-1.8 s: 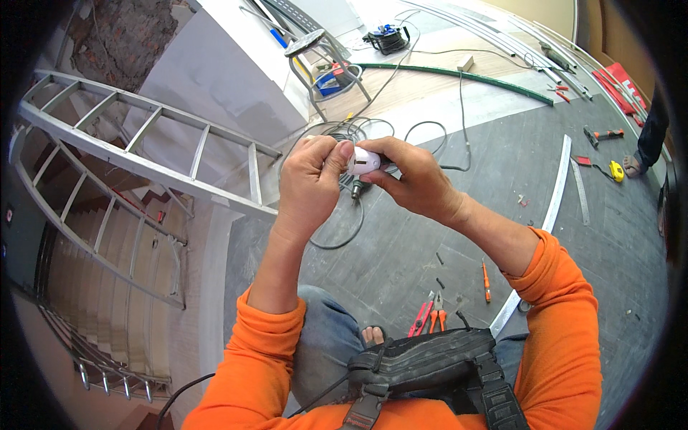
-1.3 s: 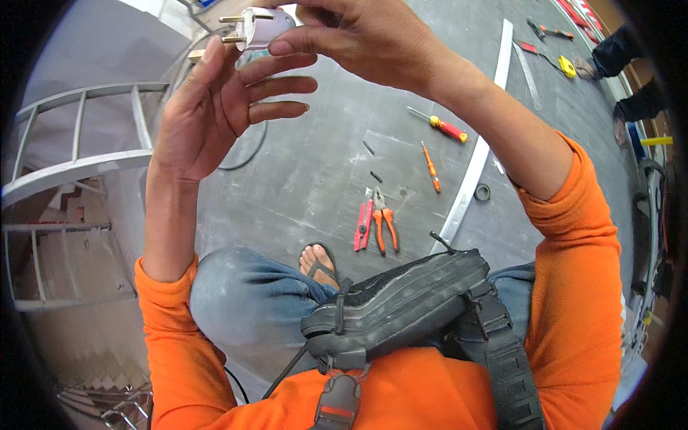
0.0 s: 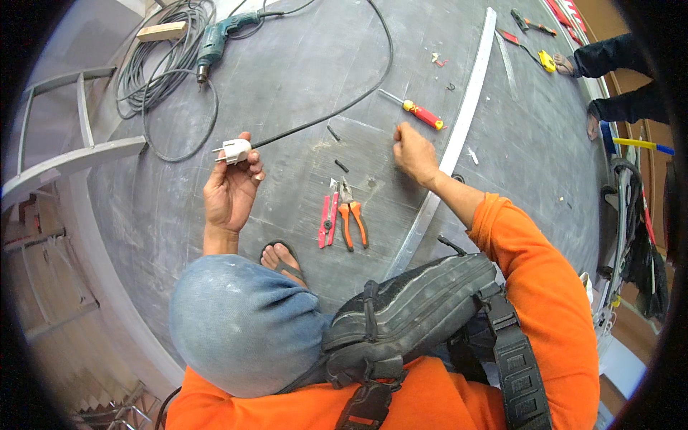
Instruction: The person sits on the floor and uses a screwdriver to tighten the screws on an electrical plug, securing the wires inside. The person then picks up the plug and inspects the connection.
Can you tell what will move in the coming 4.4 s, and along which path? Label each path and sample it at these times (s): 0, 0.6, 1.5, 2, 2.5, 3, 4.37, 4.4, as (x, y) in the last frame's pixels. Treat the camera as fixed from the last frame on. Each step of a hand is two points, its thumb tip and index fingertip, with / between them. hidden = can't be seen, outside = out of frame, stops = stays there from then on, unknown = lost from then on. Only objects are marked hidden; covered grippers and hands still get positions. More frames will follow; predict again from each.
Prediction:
white electrical plug with cable: (235, 150) (246, 158) (260, 153) (257, 151) (258, 149) (260, 150) (215, 163) (216, 163)
thin orange screwdriver: (389, 143) (359, 120) (283, 128) (288, 124) (277, 139) (261, 159) (334, 115) (321, 107)
left hand: (219, 154)/(247, 134) (225, 161)/(259, 137) (235, 157)/(271, 140) (234, 154)/(268, 139) (236, 152)/(265, 139) (239, 151)/(269, 144) (199, 165)/(223, 149) (201, 163)/(224, 148)
right hand: (398, 143)/(401, 135) (352, 129)/(354, 125) (272, 145)/(271, 133) (273, 136)/(270, 129) (272, 139)/(259, 124) (277, 150)/(255, 137) (327, 125)/(332, 122) (315, 113)/(319, 109)

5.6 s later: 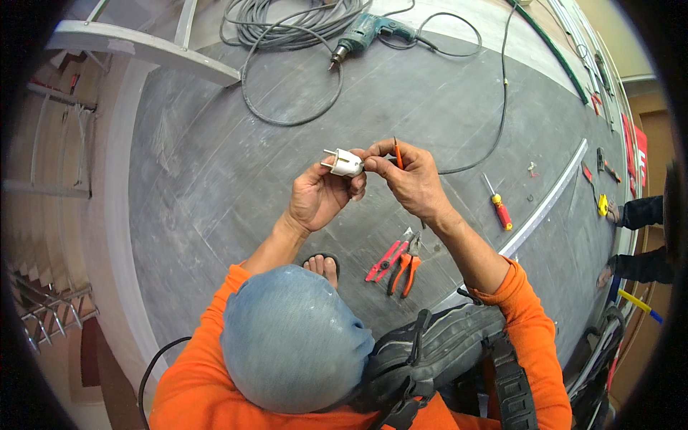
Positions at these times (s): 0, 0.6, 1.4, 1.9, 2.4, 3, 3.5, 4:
white electrical plug with cable: (346, 163) (355, 165) (369, 178) (383, 189) (384, 191) (387, 194) stops
thin orange screwdriver: (399, 157) (402, 164) (441, 203) (431, 220) (421, 212) (436, 220) stops
left hand: (324, 156)/(362, 154) (336, 158)/(371, 156) (350, 168)/(387, 171) (363, 174)/(401, 182) (365, 177)/(402, 186) (377, 189)/(404, 188) stops
right hand: (368, 161)/(365, 157) (375, 166)/(373, 161) (438, 217)/(436, 197) (441, 232)/(441, 220) (442, 230)/(439, 220) (447, 235)/(450, 224) (448, 235)/(459, 226) (436, 235)/(443, 228)

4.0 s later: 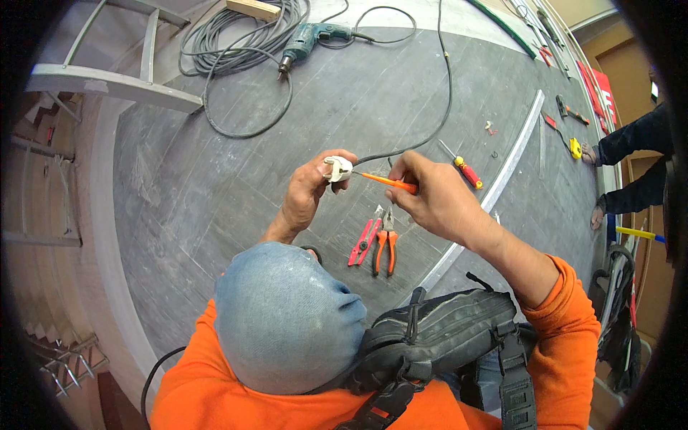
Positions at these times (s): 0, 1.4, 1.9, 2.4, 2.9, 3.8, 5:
white electrical plug with cable: (338, 169) (347, 171) (350, 172) (345, 170) (345, 166) (351, 161) (342, 162)
thin orange screwdriver: (390, 182) (374, 178) (374, 181) (372, 181) (368, 177) (373, 166) (357, 168)
left hand: (326, 164)/(352, 161) (323, 168)/(347, 161) (322, 169)/(346, 163) (317, 165)/(341, 159) (318, 160)/(342, 155) (317, 155)/(342, 151) (312, 156)/(337, 152)
right hand: (391, 191)/(398, 184) (390, 190)/(391, 176) (383, 191)/(390, 181) (377, 184)/(383, 186) (376, 182)/(378, 178) (381, 171)/(385, 164) (363, 174)/(373, 172)

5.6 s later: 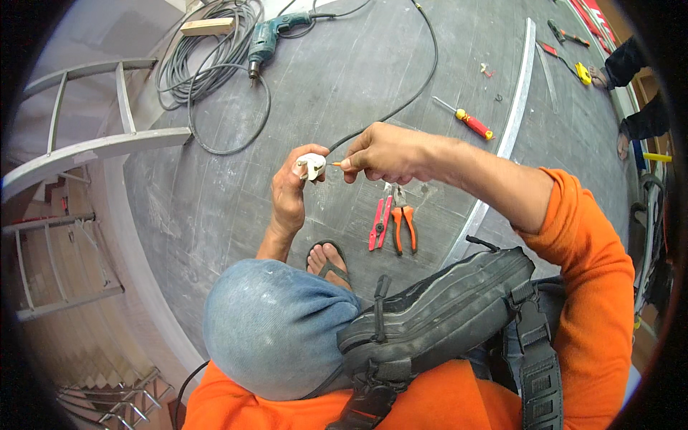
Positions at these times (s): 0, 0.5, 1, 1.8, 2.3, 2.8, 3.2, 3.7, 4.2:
white electrical plug with cable: (311, 167) (304, 160) (303, 165) (296, 105) (300, 79) stops
thin orange screwdriver: (341, 163) (336, 162) (331, 161) (526, 133) (498, 200) hidden hidden hidden (411, 291)
red and yellow screwdriver: (470, 121) (470, 121) (470, 121) (470, 121) (470, 121) (458, 121) (455, 157) (438, 213) (446, 202)
black electrical tape roll: hidden hidden hidden (504, 192) (500, 192) (466, 127) (466, 144) (457, 213) (422, 252)
left hand: (294, 161)/(322, 151) (284, 156)/(318, 150) (287, 161)/(319, 153) (278, 107)/(295, 103) (368, 179)/(372, 169) (368, 199)/(377, 196) (284, 368)/(300, 340) outside outside
right hand: (347, 165)/(356, 177) (348, 158)/(343, 150) (340, 164)/(344, 157) (525, 142)/(524, 140) (495, 208)/(499, 184) (465, 137)/(466, 118) (450, 154)/(451, 153) (443, 211)/(454, 209) (429, 231)/(404, 241)

